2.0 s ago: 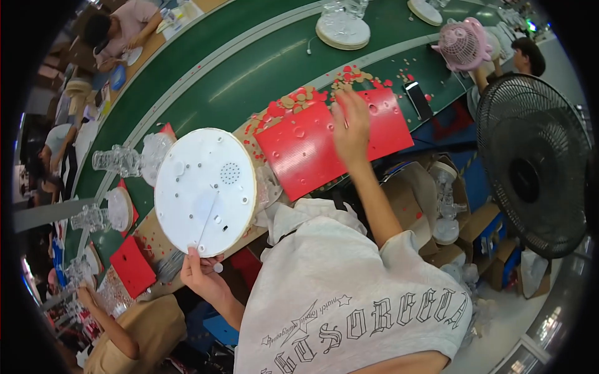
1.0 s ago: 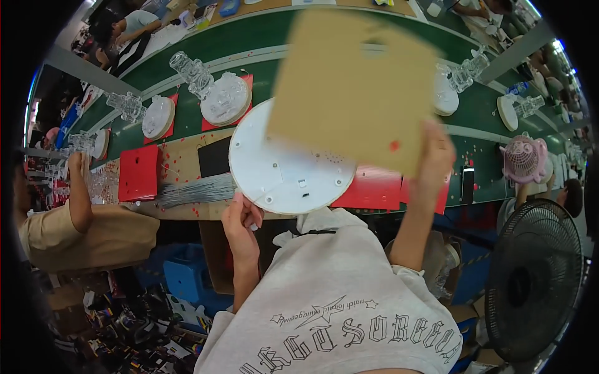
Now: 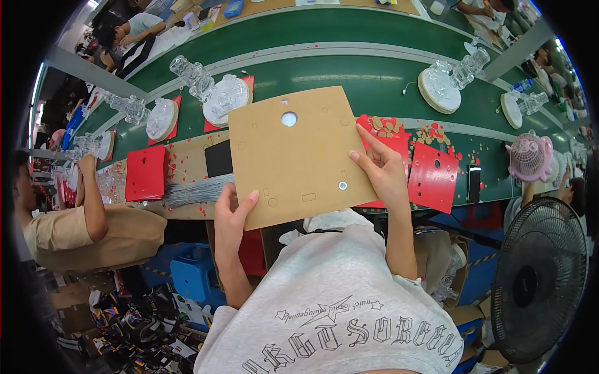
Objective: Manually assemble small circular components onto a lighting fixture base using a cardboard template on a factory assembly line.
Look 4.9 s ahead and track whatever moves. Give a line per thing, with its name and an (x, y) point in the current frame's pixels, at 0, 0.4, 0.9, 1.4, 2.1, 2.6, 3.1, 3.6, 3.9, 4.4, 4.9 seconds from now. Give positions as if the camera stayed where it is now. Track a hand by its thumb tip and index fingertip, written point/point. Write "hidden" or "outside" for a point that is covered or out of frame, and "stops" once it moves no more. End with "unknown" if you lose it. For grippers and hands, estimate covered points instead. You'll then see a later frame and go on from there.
red and brown punched cardboard sheet: (298, 157) (298, 160) (300, 165) (307, 164) (305, 156) (309, 156) (318, 154) (315, 151) (307, 146) (314, 143) (317, 152)
left hand: (254, 195)/(253, 187) (258, 170)/(238, 131) (264, 163)/(254, 130) (274, 202)/(258, 149) (299, 210)/(301, 166) (314, 202)/(305, 169) (325, 201)/(313, 167) (325, 192)/(315, 157) (320, 169)/(307, 145) (325, 169)/(310, 143) (328, 189)/(334, 157)
right hand: (350, 154)/(359, 126) (349, 157)/(358, 129) (330, 133)/(326, 113) (353, 146)/(352, 119) (356, 181)/(342, 166) (359, 178)/(348, 163) (361, 172)/(352, 161) (379, 144)/(377, 136) (320, 221)/(321, 217) (273, 199)/(268, 185) (383, 178)/(380, 181)

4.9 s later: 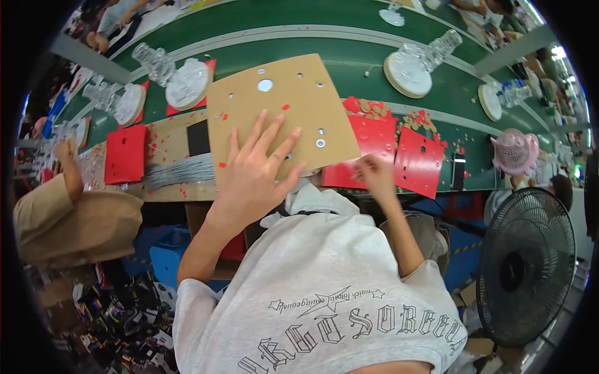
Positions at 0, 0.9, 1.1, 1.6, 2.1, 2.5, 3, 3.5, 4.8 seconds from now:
red and brown punched cardboard sheet: (279, 123) (288, 122) (287, 122) (284, 120) (287, 120) (289, 120) (290, 123) (299, 120) (316, 122)
thin silver wire tie: hidden (433, 113) (436, 130) (427, 133) (416, 125) (415, 123) (414, 123) (335, 140) (392, 131)
left hand: (292, 165)/(298, 131) (305, 177)/(323, 138) (306, 179)/(325, 142) (309, 181)/(326, 142) (310, 183)/(325, 144) (314, 182)/(317, 146) (326, 144)/(321, 134) (266, 153)/(259, 147) (289, 153)/(264, 110)
right hand: (358, 160)/(355, 165) (359, 142)/(342, 133) (367, 144)/(345, 134) (353, 156)/(340, 136) (358, 152)/(340, 138) (356, 151)/(341, 138) (342, 165)/(339, 129) (341, 175)/(337, 122) (333, 157)/(310, 147)

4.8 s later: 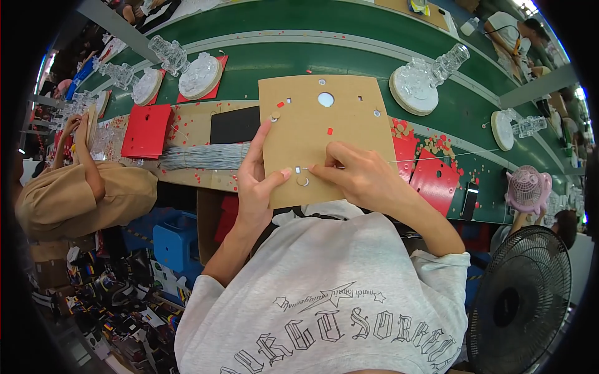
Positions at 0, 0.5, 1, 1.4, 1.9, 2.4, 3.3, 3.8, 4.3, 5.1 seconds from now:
red and brown punched cardboard sheet: (324, 140) (331, 141) (332, 141) (333, 142) (334, 144) (336, 150) (333, 157) (325, 164) (327, 168) (332, 174)
thin silver wire tie: (402, 162) (406, 165) (404, 161) (401, 164) (395, 167) (395, 177) (393, 182) (387, 202) (389, 207) (393, 207)
right hand: (336, 180)/(313, 168) (335, 187)/(313, 171) (336, 184)/(317, 168) (326, 184)/(310, 171) (331, 179)/(322, 169) (328, 214)/(314, 181) (478, 114)/(478, 98) (389, 150)/(374, 133) (390, 157)/(373, 141) (386, 161)/(375, 143)

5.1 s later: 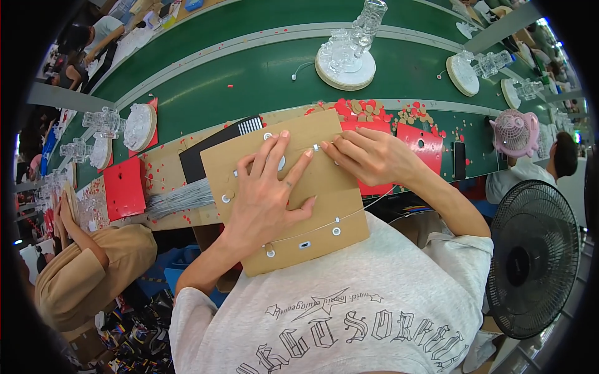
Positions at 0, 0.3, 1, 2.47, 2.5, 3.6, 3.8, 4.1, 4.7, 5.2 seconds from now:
red and brown punched cardboard sheet: (288, 192) (293, 194) (294, 193) (315, 190) (314, 190) (310, 187) (308, 188) (315, 189) (311, 178) (308, 177)
thin silver wire tie: (369, 206) (373, 211) (368, 208) (374, 210) (374, 211) (373, 209) (372, 206) (375, 207) (369, 169) (357, 178)
left hand: (307, 200)/(309, 154) (311, 200)/(314, 160) (303, 152)/(297, 144) (268, 167)/(241, 120) (268, 167)/(244, 121) (262, 166)/(246, 126) (260, 166)/(243, 125) (268, 161)/(251, 118) (251, 153)/(251, 156) (240, 151)/(244, 150)
right hand: (348, 156)/(326, 142) (361, 162)/(344, 143) (346, 167)/(330, 153) (314, 178)/(286, 157) (314, 178)/(285, 157) (303, 168)/(291, 157) (303, 168)/(291, 157) (299, 169)/(285, 159) (356, 196)/(369, 171) (354, 209)/(359, 187)

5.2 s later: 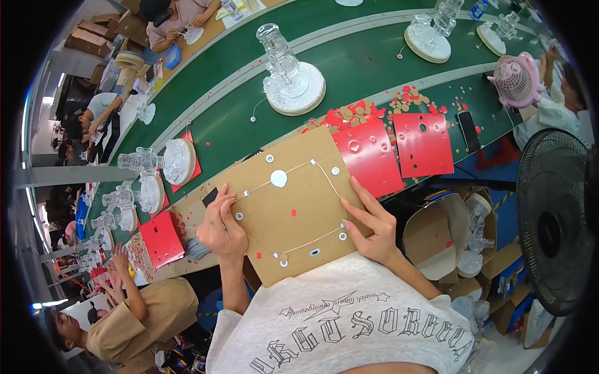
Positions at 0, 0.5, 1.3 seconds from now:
red and brown punched cardboard sheet: (288, 206) (287, 203) (267, 224)
thin silver wire tie: (337, 194) (331, 189) (289, 259)
left hand: (223, 200)/(228, 197) (227, 214)/(231, 211) (234, 204)/(228, 196)
right hand: (347, 222)/(343, 200) (327, 205)/(322, 168) (278, 193)/(272, 158)

